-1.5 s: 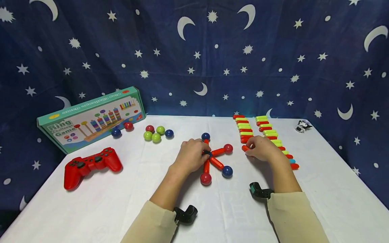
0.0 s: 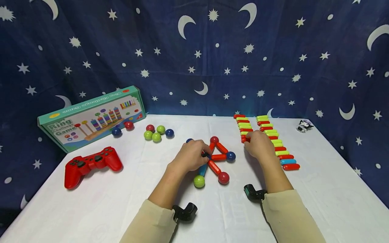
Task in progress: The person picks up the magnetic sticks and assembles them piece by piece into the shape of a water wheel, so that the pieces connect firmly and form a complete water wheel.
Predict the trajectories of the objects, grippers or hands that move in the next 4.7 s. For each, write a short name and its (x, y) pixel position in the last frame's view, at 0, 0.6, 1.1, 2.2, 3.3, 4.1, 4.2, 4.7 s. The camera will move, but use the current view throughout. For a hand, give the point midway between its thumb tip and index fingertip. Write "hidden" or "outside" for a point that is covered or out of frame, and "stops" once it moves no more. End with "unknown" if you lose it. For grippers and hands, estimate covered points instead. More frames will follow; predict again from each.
red magnetic stick: (222, 148) (211, 141) (206, 141) hidden hidden hidden hidden hidden
red magnetic stick: (246, 140) (231, 140) (227, 149) (221, 149) (208, 137) stops
red magnetic stick: (244, 136) (244, 136) (244, 136) (246, 137) (234, 142) (224, 145) stops
right hand: (248, 141) (233, 142) (228, 148) (244, 137) (235, 140) (227, 148) stops

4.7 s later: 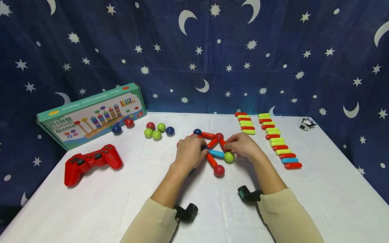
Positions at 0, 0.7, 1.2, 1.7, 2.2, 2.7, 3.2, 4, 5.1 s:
red magnetic stick: (223, 145) (223, 145) (221, 144) (220, 145) (212, 141) (208, 139) (208, 140) (206, 139) hidden
yellow magnetic stick: (248, 132) (248, 132) (248, 132) (248, 132) (247, 134) (242, 140) (227, 147) (223, 146) (213, 140)
left hand: (208, 150) (208, 149) (208, 152) (212, 157) (210, 155) stops
right hand: (227, 146) (226, 148) (226, 144) (236, 133) (249, 136) (241, 141) (228, 148) (225, 145) (249, 133)

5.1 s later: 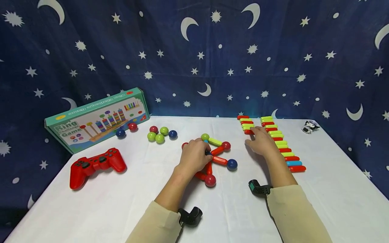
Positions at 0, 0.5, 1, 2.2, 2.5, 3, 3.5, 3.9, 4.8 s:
red magnetic stick: (201, 176) (201, 176) (205, 177) (219, 181) (220, 169) stops
red magnetic stick: hidden hidden hidden (197, 177) (200, 172) stops
yellow magnetic stick: (215, 142) (215, 142) (210, 140) (205, 142) (198, 137) hidden hidden hidden hidden
red magnetic stick: (249, 132) (245, 141) (228, 146) (223, 148) (214, 139) stops
yellow magnetic stick: (247, 128) (247, 128) (247, 128) (247, 128) (247, 128) (246, 130) (249, 131) (248, 134) (233, 147)
right hand: (251, 135) (249, 144) (230, 145) (229, 139) (245, 129) (251, 134) (251, 133) (251, 134) (233, 145)

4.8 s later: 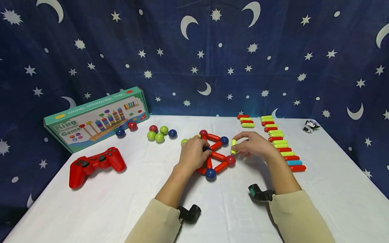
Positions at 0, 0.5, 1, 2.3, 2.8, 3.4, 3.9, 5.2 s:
yellow magnetic stick: (233, 146) (227, 148) stops
left hand: (211, 150) (211, 150) (211, 151) (211, 152) (211, 152) (211, 152) (211, 152) (200, 145)
right hand: (233, 145) (229, 151) (228, 149) (227, 144) (228, 150) (229, 152) (228, 152) (231, 142)

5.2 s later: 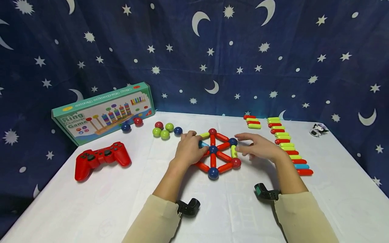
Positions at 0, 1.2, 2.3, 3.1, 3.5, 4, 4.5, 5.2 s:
yellow magnetic stick: (255, 126) (244, 133) (214, 141) stops
dark blue magnetic ball: (178, 131) (178, 131) (178, 131) (185, 131) (213, 129) (216, 134) stops
left hand: (206, 144) (206, 145) (182, 126) (186, 129) (211, 128) (217, 134) stops
right hand: (237, 143) (245, 134) (215, 143) (215, 143) (214, 144) (216, 145) (242, 127) (254, 126)

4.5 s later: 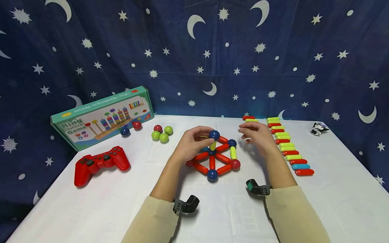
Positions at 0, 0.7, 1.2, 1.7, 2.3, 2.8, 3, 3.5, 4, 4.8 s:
red magnetic stick: (251, 122) (251, 125) (251, 124) (249, 130) (227, 133) stops
yellow magnetic stick: (251, 120) (251, 120) (251, 120) (251, 120) hidden hidden hidden (251, 122) (246, 126) (234, 137)
right hand: (241, 128) (253, 127) (255, 127) (251, 130) (228, 134) (228, 128) (235, 121) (252, 123) (249, 126) (234, 137)

